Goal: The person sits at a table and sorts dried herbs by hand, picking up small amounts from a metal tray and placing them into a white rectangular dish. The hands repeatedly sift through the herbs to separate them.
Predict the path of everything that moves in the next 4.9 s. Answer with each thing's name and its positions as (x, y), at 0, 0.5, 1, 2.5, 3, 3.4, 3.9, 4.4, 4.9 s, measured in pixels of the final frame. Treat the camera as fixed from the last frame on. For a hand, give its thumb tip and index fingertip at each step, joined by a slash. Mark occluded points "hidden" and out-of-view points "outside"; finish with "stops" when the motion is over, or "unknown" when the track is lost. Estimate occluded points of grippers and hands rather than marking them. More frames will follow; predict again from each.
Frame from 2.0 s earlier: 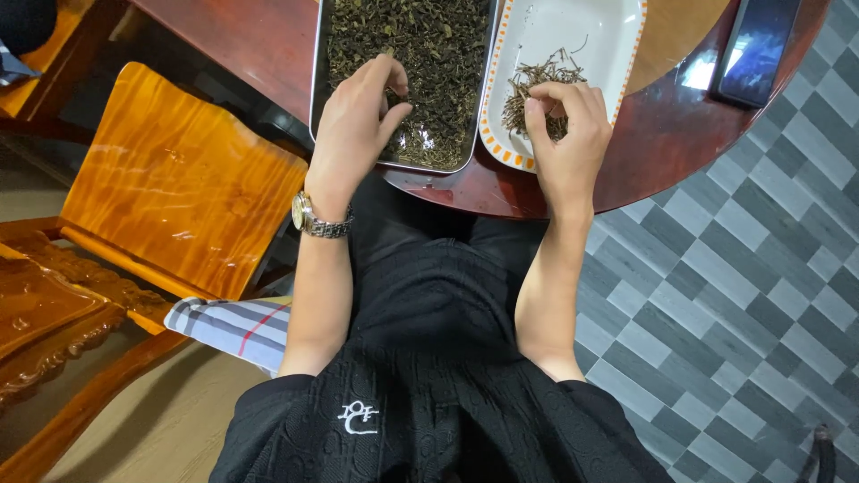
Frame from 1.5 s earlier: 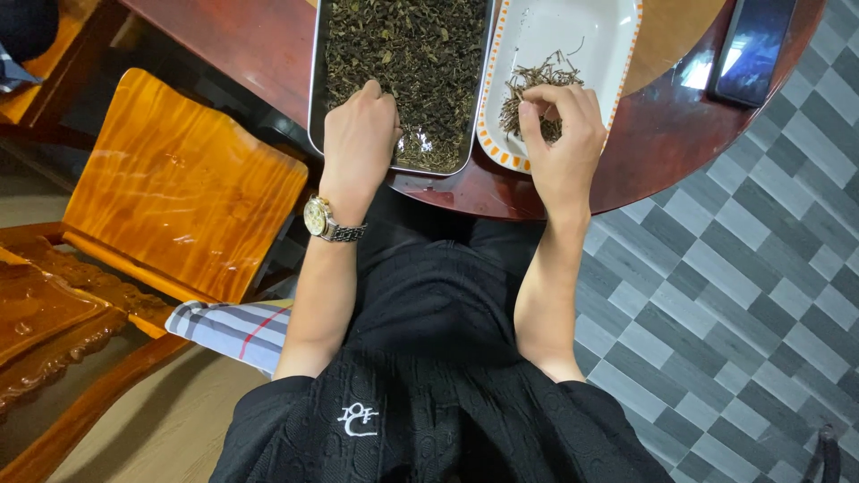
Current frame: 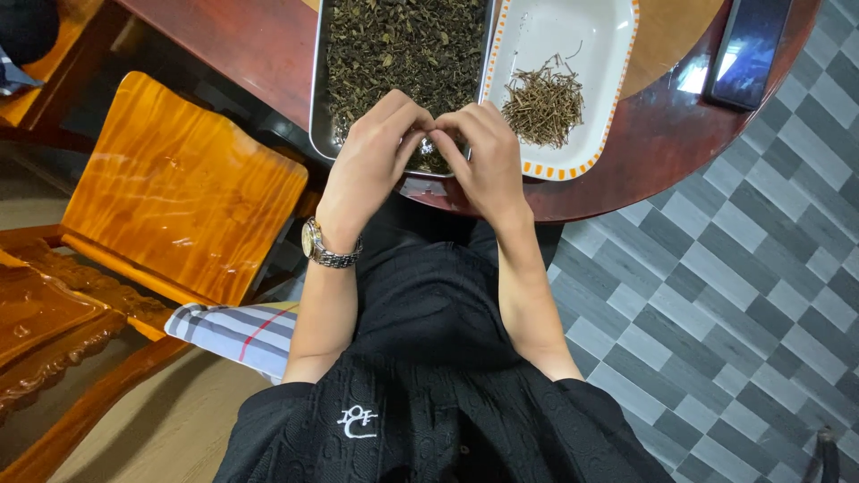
loose dried green herb leaves: (405, 67) (405, 67) (405, 67) (421, 58) (425, 58) (421, 60) (417, 59) stops
left hand: (423, 133)/(433, 132) (419, 144)/(421, 139) (386, 120)/(371, 122) outside outside (409, 2)/(377, 35) (400, 139)/(408, 39) (407, 67)/(410, 62) (425, 120)/(434, 54)
right hand: (429, 129)/(432, 128) (426, 137)/(427, 139) (431, 131)/(431, 138) (572, 96)/(574, 124) (570, 101)/(569, 127) (541, 100)/(545, 121) (517, 103)/(524, 122) (510, 103)/(520, 115) (511, 104)/(518, 114)

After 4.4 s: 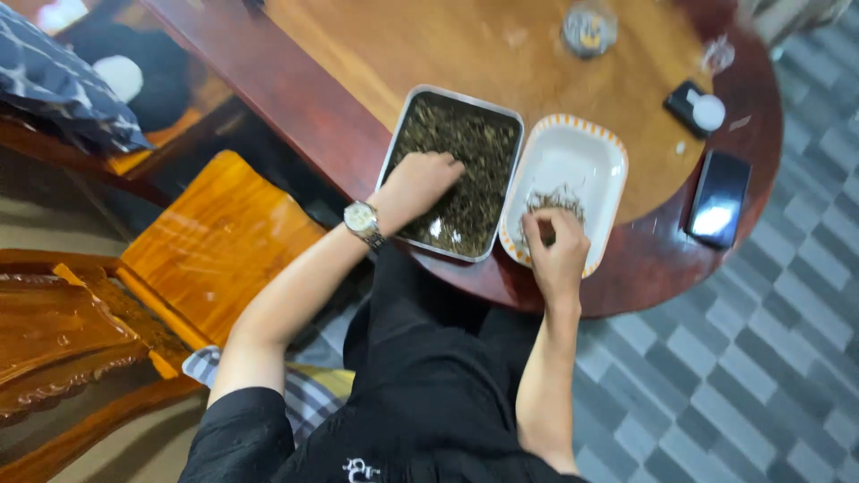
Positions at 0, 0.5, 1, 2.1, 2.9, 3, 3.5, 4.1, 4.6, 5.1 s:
left hand: (448, 179)/(451, 176) (455, 219)/(470, 173) (454, 186)/(467, 168) (442, 151)/(456, 150) (463, 158)/(467, 161) (458, 165)/(467, 162) (462, 168)/(472, 171) (432, 188)/(455, 186) (458, 224)/(463, 222) (464, 234)/(461, 224)
right hand: (524, 211)/(531, 222) (525, 213)/(530, 221) (526, 214)/(533, 227) (540, 219)/(541, 231) (541, 220)/(543, 233) (541, 219)/(542, 231) (535, 218)/(536, 230) (512, 223)/(519, 232) (459, 223)/(468, 222) (463, 222)/(468, 229)

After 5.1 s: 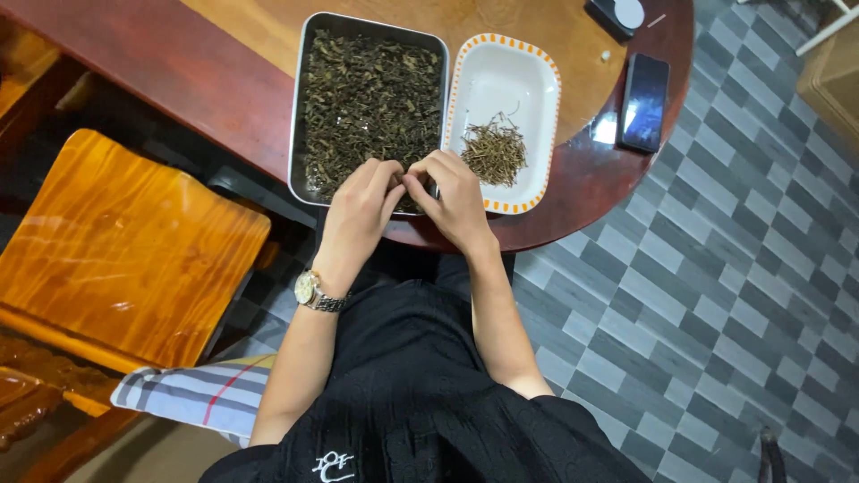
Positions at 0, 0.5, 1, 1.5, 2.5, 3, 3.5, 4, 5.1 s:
loose dried green herb leaves: (372, 110) (372, 120) (368, 118) (368, 119) (368, 118) (365, 119) (371, 125) stops
small dried herb sprig: (404, 176) (512, 147) hidden hidden hidden hidden hidden hidden hidden
left hand: (405, 186)/(401, 175) (367, 180)/(340, 131) (369, 167)/(364, 128) (365, 166)/(363, 136) (361, 154)/(367, 142) (367, 155)/(366, 147) (371, 144)/(371, 133) (356, 139)/(355, 141) (369, 157)/(357, 170)
right hand: (402, 173)/(410, 180) (508, 149)/(517, 133) (384, 166)/(382, 140) (373, 162)/(381, 154) (382, 155)/(386, 156) (390, 151)/(389, 142) (489, 139)/(485, 139) (414, 164)/(423, 157) (390, 156)/(394, 159)

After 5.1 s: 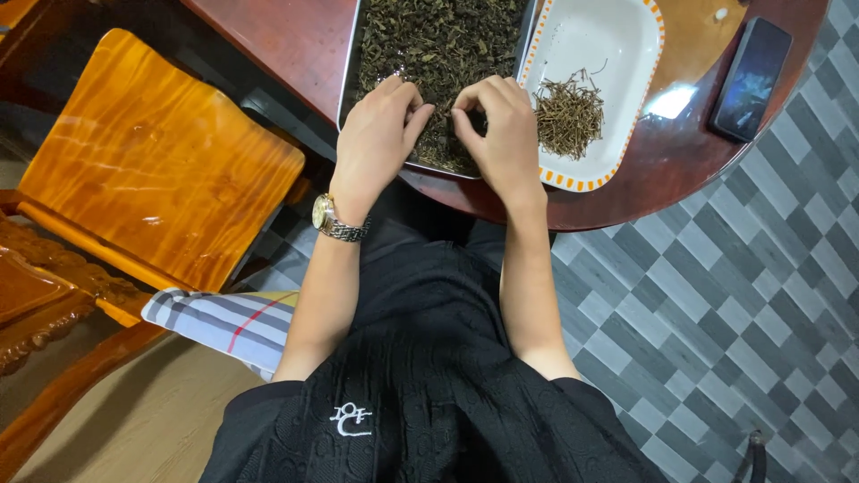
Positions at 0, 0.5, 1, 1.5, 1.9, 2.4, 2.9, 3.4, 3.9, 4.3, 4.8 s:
loose dried green herb leaves: (435, 70) (438, 70) (443, 77) (438, 76) (440, 69) (440, 63) (443, 60) (457, 46) (485, 75) (484, 53) (475, 65)
left hand: (431, 105)/(414, 119) (426, 92)/(403, 118) (362, 69)/(369, 70) (408, 130)/(391, 80) (419, 118)/(430, 75) (440, 88)/(426, 30) (411, 80)/(447, 59) (493, 131)/(514, 66) (476, 98)/(497, 57) (475, 121)/(504, 75) (453, 90)/(466, 84)
right hand: (455, 109)/(460, 113) (485, 104)/(487, 108) (582, 102)/(585, 105) (566, 100)/(563, 107) (560, 102)/(554, 107) (552, 100)/(549, 107) (554, 106)/(552, 112) (560, 117)/(559, 103) (569, 128)/(574, 128) stops

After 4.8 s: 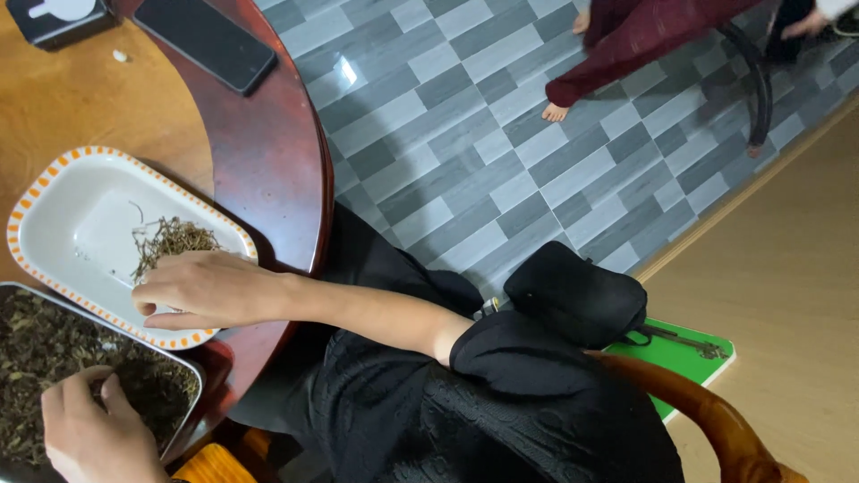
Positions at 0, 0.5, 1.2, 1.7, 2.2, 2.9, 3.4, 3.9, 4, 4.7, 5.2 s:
loose dried green herb leaves: (74, 376) (44, 398) (33, 448) (28, 465) (13, 472) outside (21, 413) (2, 475) outside (8, 473) (29, 460)
left hand: (112, 382)/(105, 372) (148, 411)/(75, 418) (79, 453)/(32, 453) (42, 472)/(32, 466) (49, 466)/(35, 468) (70, 408)/(64, 402) (91, 426)/(85, 430) (51, 468)/(58, 466) (39, 479)/(50, 474) (65, 457)/(60, 466) (98, 437)/(99, 450)
right hand: (147, 323)/(159, 311) (135, 367)/(121, 365) (125, 400)/(99, 392) (109, 409)/(95, 402) (95, 424)/(84, 417) (93, 388)/(110, 368) (125, 403)/(116, 391) (109, 381)/(127, 373) (111, 359)/(127, 351) (78, 438)/(87, 421) (135, 328)/(141, 324)

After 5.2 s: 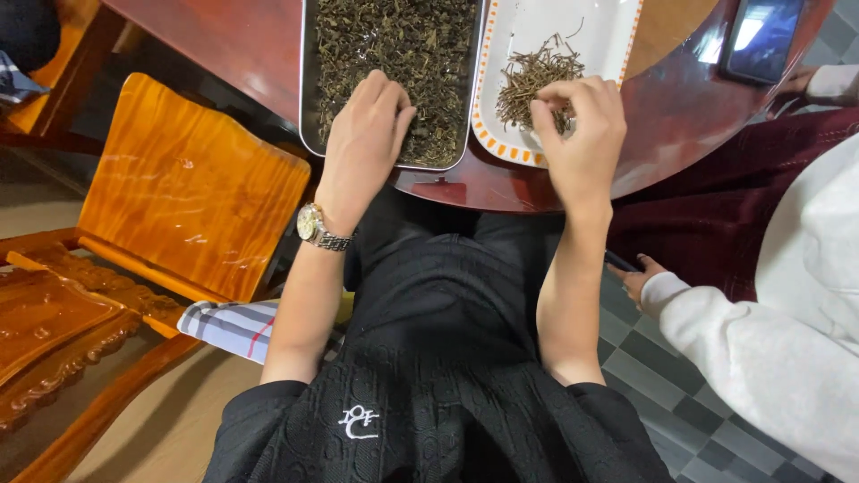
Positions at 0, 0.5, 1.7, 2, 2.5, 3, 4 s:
loose dried green herb leaves: (395, 64) (411, 55) (405, 60) (403, 67) (400, 60) stops
left hand: (411, 107)/(402, 114) (423, 119)/(422, 122) (413, 83)/(404, 91) (407, 82)/(397, 91) (412, 99)/(410, 103) (417, 92)/(410, 90) (402, 106)/(397, 109)
right hand: (537, 97)/(541, 101) (444, 121)/(450, 106) (540, 106)/(539, 117) (525, 106)/(527, 115) (414, 104)/(428, 103) (508, 87)/(506, 100) (425, 106)/(432, 92)

